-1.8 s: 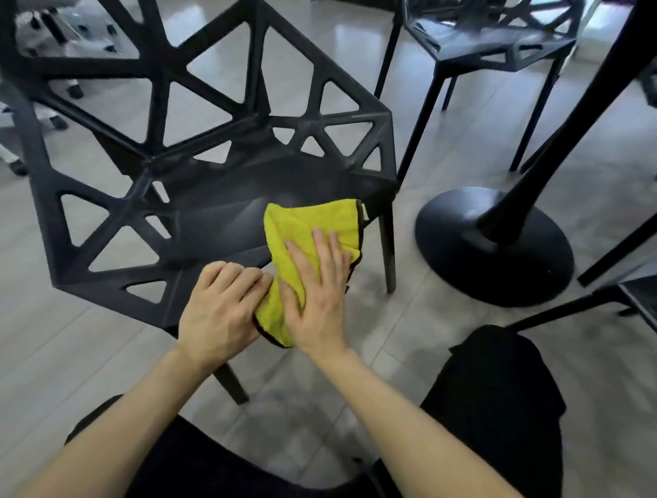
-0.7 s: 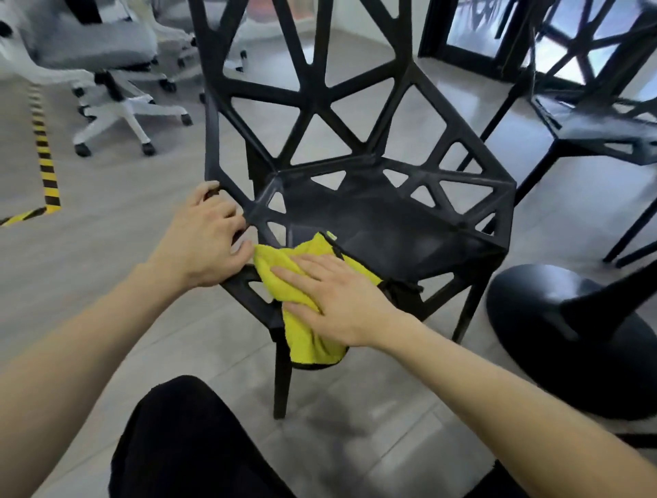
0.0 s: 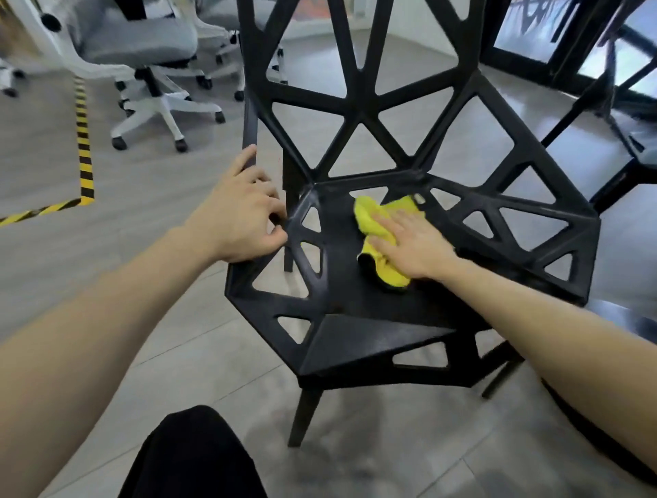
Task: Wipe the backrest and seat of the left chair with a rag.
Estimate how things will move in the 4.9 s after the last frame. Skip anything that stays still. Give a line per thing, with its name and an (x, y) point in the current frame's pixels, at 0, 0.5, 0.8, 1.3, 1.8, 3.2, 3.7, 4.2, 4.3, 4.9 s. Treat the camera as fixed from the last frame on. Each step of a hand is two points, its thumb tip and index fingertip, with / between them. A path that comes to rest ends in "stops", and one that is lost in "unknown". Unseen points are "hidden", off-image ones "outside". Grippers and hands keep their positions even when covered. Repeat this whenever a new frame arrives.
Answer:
yellow rag: (382, 236) (334, 292) (330, 234) (324, 229) (318, 216) (395, 357) (517, 292) (609, 369) outside hidden
black lattice chair: (375, 195) (375, 209) (380, 206) (382, 206) (383, 206) (396, 223) (406, 198) (417, 196) (429, 204) (450, 217)
left hand: (282, 228)/(278, 224) (277, 225)/(268, 213) (279, 228)/(268, 218) (274, 223)/(271, 211) (259, 215)/(281, 179) (339, 261)/(310, 269) (458, 298)/(401, 274) (457, 292)/(382, 263) (485, 314)/(406, 288) unknown
right hand: (365, 237)/(373, 214) (330, 309)/(327, 264) (327, 246)/(327, 223) (316, 233)/(318, 205) (317, 222)/(307, 199) (354, 388)/(384, 341) (509, 321)/(526, 284) (611, 407)/(633, 363) outside unknown

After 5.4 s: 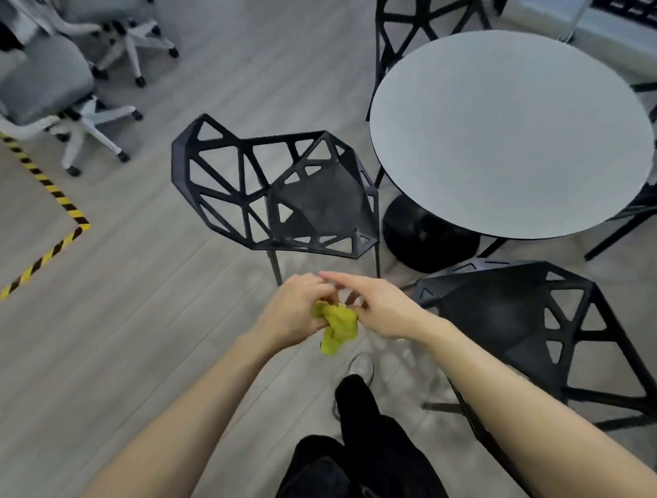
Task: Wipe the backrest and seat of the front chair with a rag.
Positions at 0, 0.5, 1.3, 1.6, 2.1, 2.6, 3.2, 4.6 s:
yellow rag: (338, 323) (392, 484) outside outside outside outside outside outside
black lattice chair: (529, 344) (529, 344) (529, 344) (529, 344) (529, 344) (529, 344) (529, 344) (506, 360)
left hand: (341, 317)/(330, 309) (365, 444)/(358, 463) outside outside outside outside outside outside
right hand: (352, 306)/(322, 275) (420, 467)/(388, 458) outside outside outside outside outside outside

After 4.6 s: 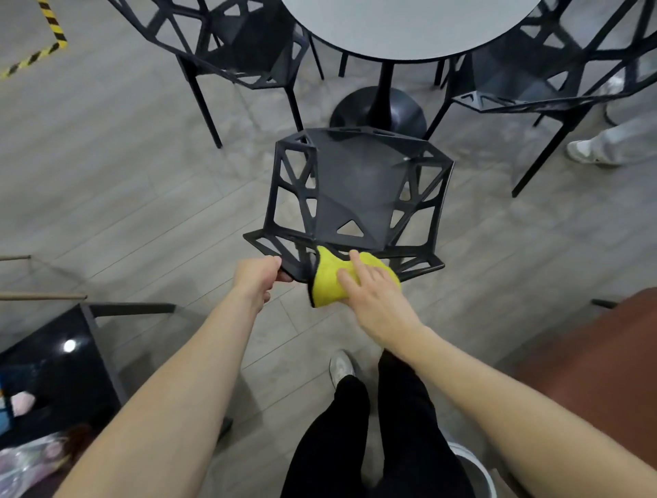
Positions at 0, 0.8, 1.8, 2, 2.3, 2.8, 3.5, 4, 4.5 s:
yellow rag: (339, 275) (307, 266) (355, 277) (424, 267) (369, 263) (384, 270) (344, 256) (346, 239) (377, 257)
left hand: (274, 266)/(283, 273) (284, 263)/(285, 273) (289, 279)/(326, 276) (284, 286)/(312, 287) (286, 296)/(292, 301) (284, 286)/(296, 289) (284, 294)/(277, 305) (291, 295)/(283, 308) (293, 293)/(290, 304)
right hand: (356, 303)/(352, 279) (306, 291)/(298, 270) (375, 303)/(349, 284) (449, 270)/(423, 261) (395, 264)/(369, 261) (423, 258)/(393, 270) (364, 271)/(348, 268) (366, 251)/(343, 240) (387, 237)/(360, 242)

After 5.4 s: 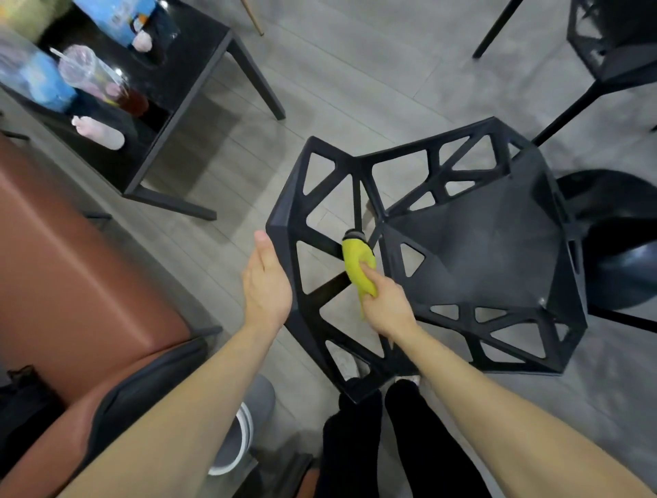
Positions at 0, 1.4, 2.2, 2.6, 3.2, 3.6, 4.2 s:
yellow rag: (358, 264) (283, 222) (331, 186) (314, 141) (334, 135) (362, 156) (378, 273)
black lattice chair: (421, 255) (409, 243) (422, 236) (425, 227) (423, 235) stops
left hand: (258, 234)/(263, 237) (267, 243)/(280, 249) (251, 238)/(262, 244) (254, 237)/(287, 253) (253, 238)/(277, 247) stops
right hand: (370, 293)/(355, 256) (269, 249)/(272, 218) (321, 197)/(337, 173) (310, 162)/(314, 134) (342, 168)/(337, 134) (374, 196)/(365, 162) (384, 297)/(370, 265)

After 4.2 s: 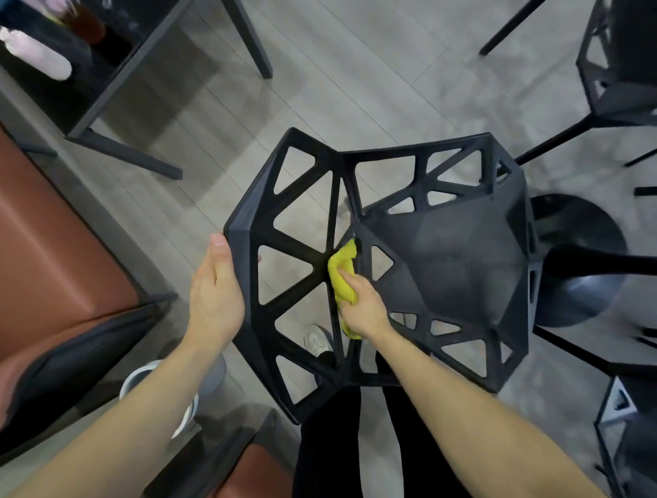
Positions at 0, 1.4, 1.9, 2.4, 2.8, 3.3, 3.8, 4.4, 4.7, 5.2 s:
yellow rag: (344, 277) (332, 371) (373, 373) (354, 279) (346, 319) (304, 365) (348, 384) (318, 377) (355, 284) (339, 354)
black lattice chair: (392, 262) (377, 289) (386, 300) (401, 306) (398, 310) (399, 311) (397, 313) (398, 309) stops
left hand: (206, 234)/(239, 239) (223, 234)/(235, 220) (219, 242)/(236, 276) (229, 307)/(226, 280) (229, 316)/(230, 287) (224, 313)/(225, 286) (225, 313)/(227, 284) (230, 311)/(229, 284) (228, 309)/(226, 279) (228, 308)/(226, 279)
right hand: (345, 303)/(337, 268) (350, 393)/(324, 350) (370, 391)/(379, 355) (351, 308)/(360, 266) (369, 323)/(345, 290) (334, 408)/(305, 353) (369, 420)/(351, 366) (344, 429)/(317, 373) (363, 300)/(360, 270) (353, 396)/(336, 352)

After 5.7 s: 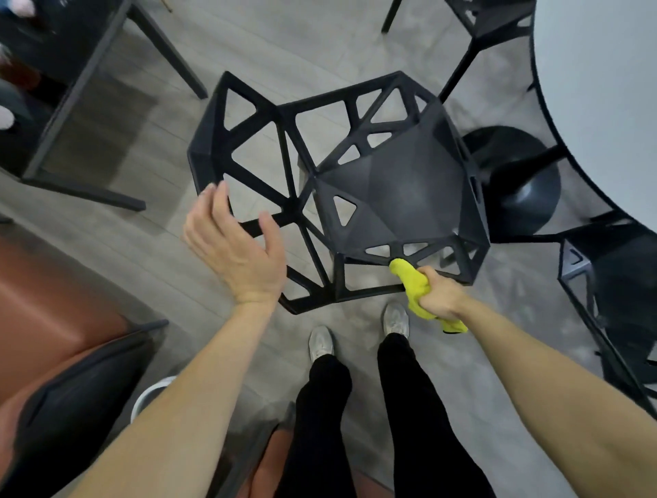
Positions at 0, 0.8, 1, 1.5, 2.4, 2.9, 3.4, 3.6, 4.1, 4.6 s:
yellow rag: (418, 293) (387, 392) (366, 403) (316, 453) (406, 356) (402, 268) (391, 264) (416, 293) (428, 299) (439, 307)
black lattice chair: (351, 203) (365, 276) (359, 281) (351, 323) (342, 320) (342, 320) (337, 312) (339, 313) stops
left hand: (255, 213)/(222, 190) (341, 357)/(326, 371) (320, 348)/(304, 364) (283, 373)/(260, 385) (379, 349)/(391, 338) (370, 269)/(356, 246) (362, 252)/(351, 260) (358, 250)/(352, 262) (357, 249)/(353, 258) (360, 252)/(355, 252)
right hand: (422, 300)/(420, 275) (398, 409)/(390, 374) (375, 420)/(369, 398) (329, 470)/(323, 447) (414, 370)/(422, 360) (403, 259)/(419, 249) (390, 248)/(399, 241) (422, 284)/(433, 287) (436, 295)/(446, 299) (453, 306)/(463, 308)

